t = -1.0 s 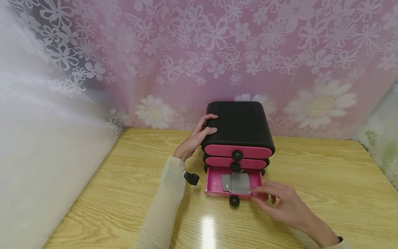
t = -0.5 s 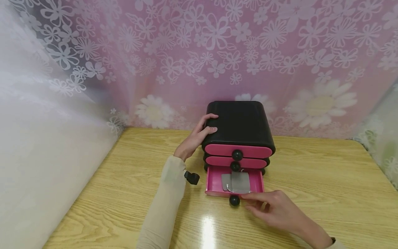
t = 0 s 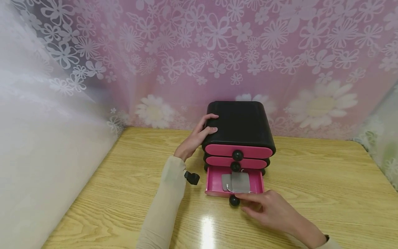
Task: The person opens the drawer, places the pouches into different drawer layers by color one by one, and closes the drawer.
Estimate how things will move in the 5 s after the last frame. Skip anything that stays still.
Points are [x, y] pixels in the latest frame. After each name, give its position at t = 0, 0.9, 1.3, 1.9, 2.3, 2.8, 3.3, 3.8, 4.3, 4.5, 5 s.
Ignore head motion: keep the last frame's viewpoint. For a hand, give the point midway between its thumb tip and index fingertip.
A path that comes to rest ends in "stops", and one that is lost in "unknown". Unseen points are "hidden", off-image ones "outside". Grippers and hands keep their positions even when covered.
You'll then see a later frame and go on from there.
pink drawer with black knob: [234, 184] [235, 182] [235, 181] [235, 179] [235, 178] [235, 177] [235, 176] [235, 175] stops
right hand: [244, 205] [240, 200] [240, 196] [239, 193] [239, 190] [240, 188] [239, 187] [239, 185] [240, 183] [240, 182] [241, 180]

